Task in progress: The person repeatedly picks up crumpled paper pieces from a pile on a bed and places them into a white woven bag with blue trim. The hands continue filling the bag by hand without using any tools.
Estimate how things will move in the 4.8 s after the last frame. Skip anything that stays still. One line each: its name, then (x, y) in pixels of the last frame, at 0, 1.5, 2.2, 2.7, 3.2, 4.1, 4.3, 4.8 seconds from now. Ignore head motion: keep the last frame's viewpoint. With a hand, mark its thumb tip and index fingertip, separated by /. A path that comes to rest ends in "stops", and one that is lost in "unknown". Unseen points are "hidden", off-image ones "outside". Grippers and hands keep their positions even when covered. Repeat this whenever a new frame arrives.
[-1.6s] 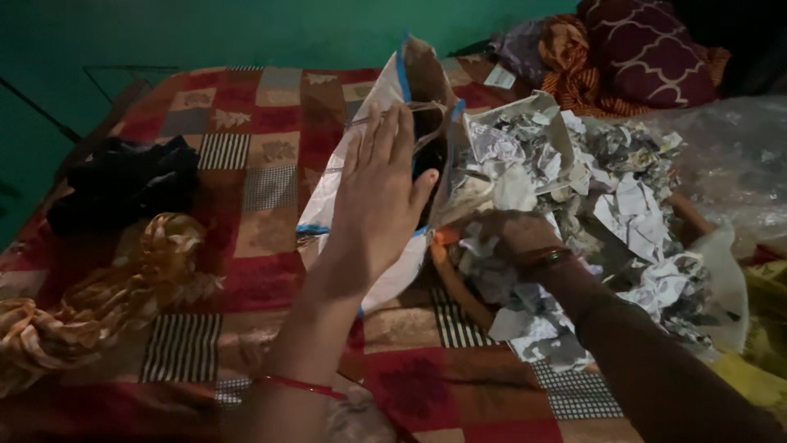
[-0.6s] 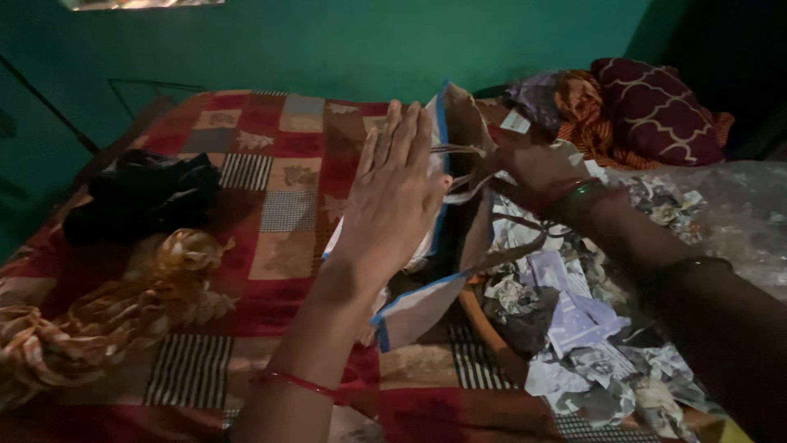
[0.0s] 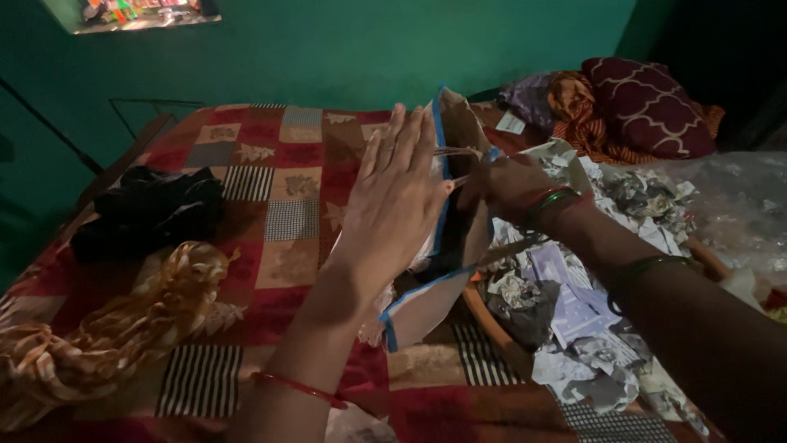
white woven bag with blue trim: (430, 228) (418, 215) (418, 215) (418, 215) (418, 215) (420, 238) (414, 243) (422, 241)
crumpled off-white paper piece: hidden hidden hidden (566, 263) (622, 249) (469, 225) (456, 236) (450, 244)
left hand: (447, 181)/(425, 114) (615, 263)/(611, 193) (637, 223)/(636, 158) (591, 209)/(594, 147) (590, 208)/(602, 141) (491, 149)/(487, 79) (481, 148)/(476, 79) (491, 149)/(487, 80)
right hand: (487, 197)/(466, 204) (576, 278)/(593, 264) (579, 279)/(594, 264) (587, 289)/(593, 268) (614, 258)/(619, 251) (488, 210)/(481, 207) (493, 221)/(471, 217) (508, 222)/(491, 216)

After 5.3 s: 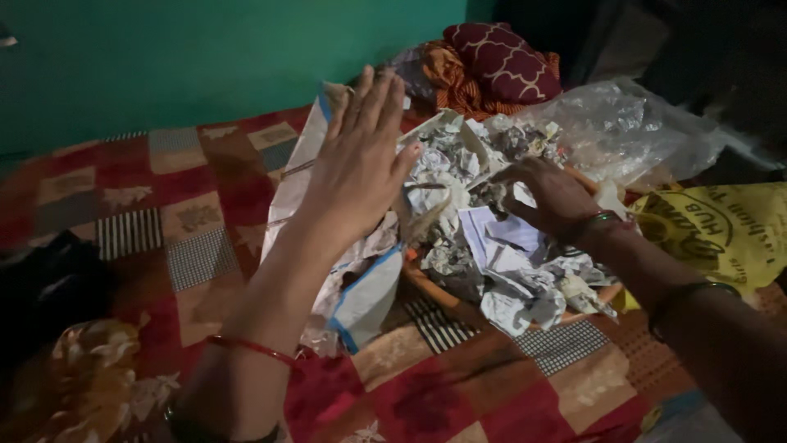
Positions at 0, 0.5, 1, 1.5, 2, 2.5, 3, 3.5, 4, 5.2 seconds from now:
white woven bag with blue trim: (338, 228) (338, 228) (338, 228) (338, 228) (351, 241) (345, 218) (333, 221) (368, 218) stops
thin white paper scrap: hidden hidden (508, 197) (459, 144) hidden hidden hidden hidden hidden hidden
crumpled grey-white paper scrap: hidden hidden hidden hidden hidden hidden hidden hidden (524, 194) (510, 160)
left hand: (417, 144)/(394, 80) (500, 150)/(477, 92) (490, 147)/(466, 87) (449, 130)/(423, 69) (386, 149)/(359, 86) (296, 157)/(272, 93) (297, 154)/(270, 92) (374, 155)/(342, 100) (444, 169)/(414, 116) (435, 156)/(404, 106)
right hand: (502, 202)/(496, 177) (526, 300)/(506, 258) (519, 212)/(516, 191) (482, 131)/(469, 124) (385, 224)/(376, 216) (388, 250)/(384, 242) (381, 241)/(354, 204) (428, 192)/(417, 141) (518, 248)/(498, 210) (506, 134)/(493, 134)

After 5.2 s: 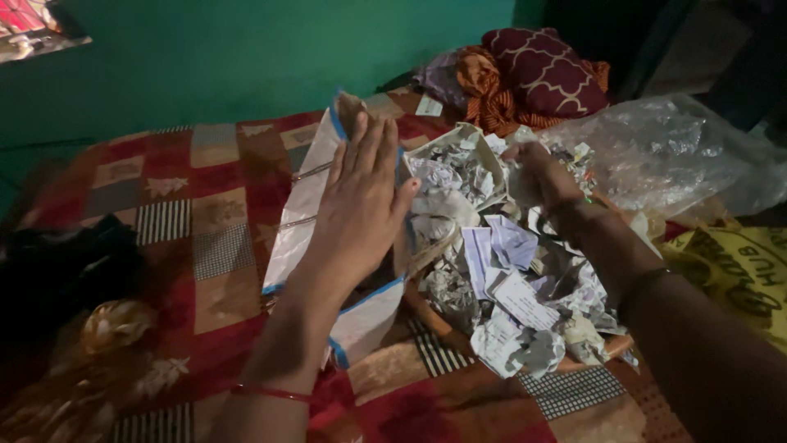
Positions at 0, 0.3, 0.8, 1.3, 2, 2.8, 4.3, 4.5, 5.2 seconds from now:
white woven bag with blue trim: (332, 234) (332, 234) (341, 254) (340, 231) (340, 231) (340, 231) (345, 246) (347, 249) (339, 224)
crumpled grey-white paper scrap: (521, 182) (410, 171) (389, 226) hidden hidden hidden hidden hidden hidden
flat white paper scrap: hidden hidden hidden hidden hidden (456, 231) (398, 238) (390, 235) hidden
left hand: (415, 180)/(387, 124) (379, 175)/(347, 111) (336, 187)/(307, 121) (380, 180)/(354, 112) (448, 150)/(430, 86) (439, 146)/(420, 90) (334, 164)/(301, 95) (338, 170)/(308, 103) (392, 181)/(366, 118)
right hand: (518, 154)/(506, 152) (406, 177)/(412, 146) (394, 208)/(385, 194) (442, 191)/(434, 172) (528, 215)/(529, 197) (464, 223)/(476, 214) (402, 216)/(392, 201) (401, 220)/(396, 206) (475, 199)/(472, 175)

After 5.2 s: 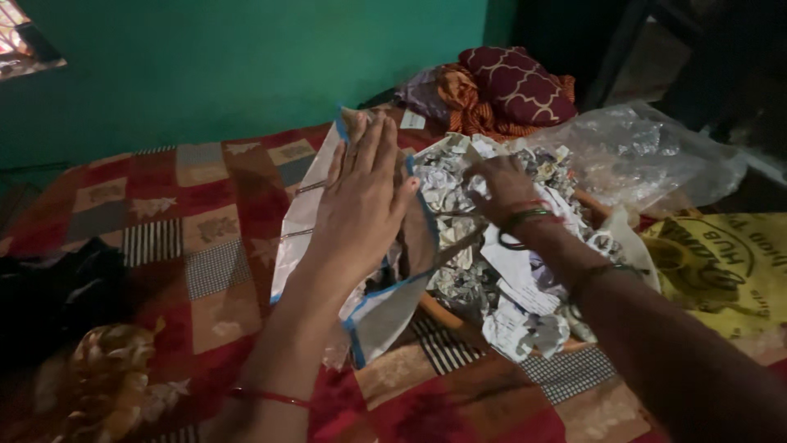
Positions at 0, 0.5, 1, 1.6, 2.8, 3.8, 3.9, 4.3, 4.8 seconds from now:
white woven bag with blue trim: (350, 240) (350, 240) (350, 240) (350, 240) (364, 261) (358, 252) (355, 252) (361, 225) (361, 225)
lavender printed paper: (510, 256) (510, 256) (518, 234) (512, 242) (406, 262) hidden hidden hidden hidden
left hand: (413, 178)/(386, 122) (493, 172)/(472, 117) (510, 168)/(487, 116) (504, 159)/(472, 109) (403, 170)/(372, 105) (366, 185)/(341, 121) (361, 178)/(336, 116) (399, 166)/(376, 100) (481, 148)/(459, 83)
right hand: (474, 198)/(469, 176) (534, 231)/(537, 201) (494, 269)/(491, 242) (491, 276)/(488, 252) (422, 250)/(395, 232) (376, 276)/(353, 237) (388, 262)/(365, 224) (456, 194)/(449, 142) (535, 196)/(538, 143)

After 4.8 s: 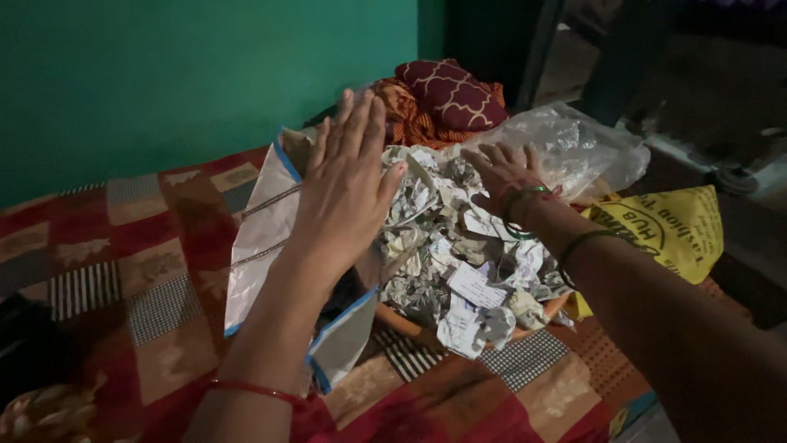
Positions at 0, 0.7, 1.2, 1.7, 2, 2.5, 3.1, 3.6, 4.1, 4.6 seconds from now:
white woven bag with blue trim: (289, 252) (289, 252) (289, 252) (289, 252) (289, 252) (307, 281) (313, 285) (310, 276) (305, 277) (295, 261)
large creased white paper: (488, 221) (475, 206) (467, 220) (475, 208) (442, 173) (349, 244) (332, 261) (317, 261) (301, 276) (292, 284)
left hand: (401, 164)/(372, 103) (454, 140)/(434, 86) (446, 140)/(422, 93) (444, 143)/(419, 88) (408, 150)/(380, 88) (333, 167)/(301, 101) (340, 169)/(309, 106) (317, 178)/(282, 113) (312, 180)/(278, 112) (210, 185)/(169, 117)
right hand: (468, 201)/(464, 151) (478, 233)/(472, 181) (475, 216)/(467, 196) (469, 186)/(474, 169) (448, 144)/(439, 132) (345, 215)/(334, 208) (358, 238)/(347, 226) (364, 274)/(341, 253) (365, 269)/(342, 255) (322, 284)/(304, 271)

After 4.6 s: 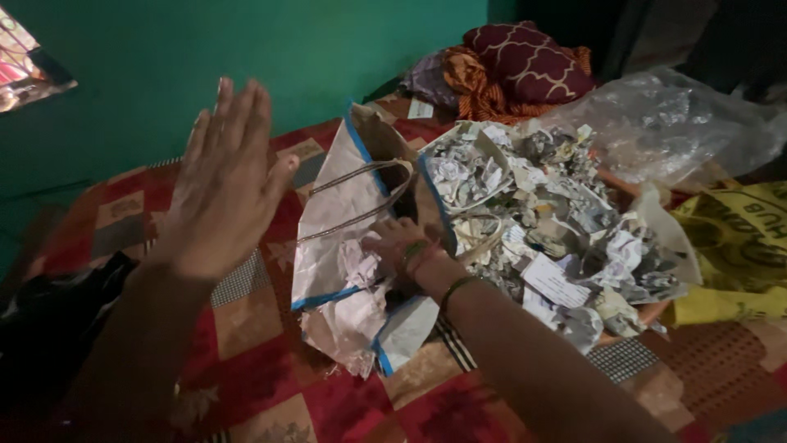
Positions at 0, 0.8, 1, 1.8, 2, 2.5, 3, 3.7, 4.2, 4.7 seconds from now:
white woven bag with blue trim: (363, 240) (368, 245) (387, 246) (384, 256) (373, 264) (379, 237) stops
large creased white paper: (359, 262) hidden hidden (417, 255) hidden hidden hidden hidden hidden hidden
white printed paper slip: (556, 282) (556, 282) (556, 282) (556, 282) (556, 282) (556, 282) (556, 282) (534, 260) stops
left hand: (291, 159)/(256, 89) (332, 176)/(303, 109) (338, 177)/(313, 114) (395, 182)/(371, 111) (401, 177)/(372, 104) (417, 167)/(385, 91) (559, 168)/(538, 96) (572, 178)/(554, 109) (557, 172)/(536, 108) (530, 188)/(512, 123)
right hand: (387, 264)/(370, 250) (427, 229)/(430, 226) (414, 275)/(418, 261) (391, 301)/(378, 286) (378, 296)/(357, 300) (505, 213)/(487, 197) (577, 255)/(566, 215) (536, 291)/(525, 239) stops

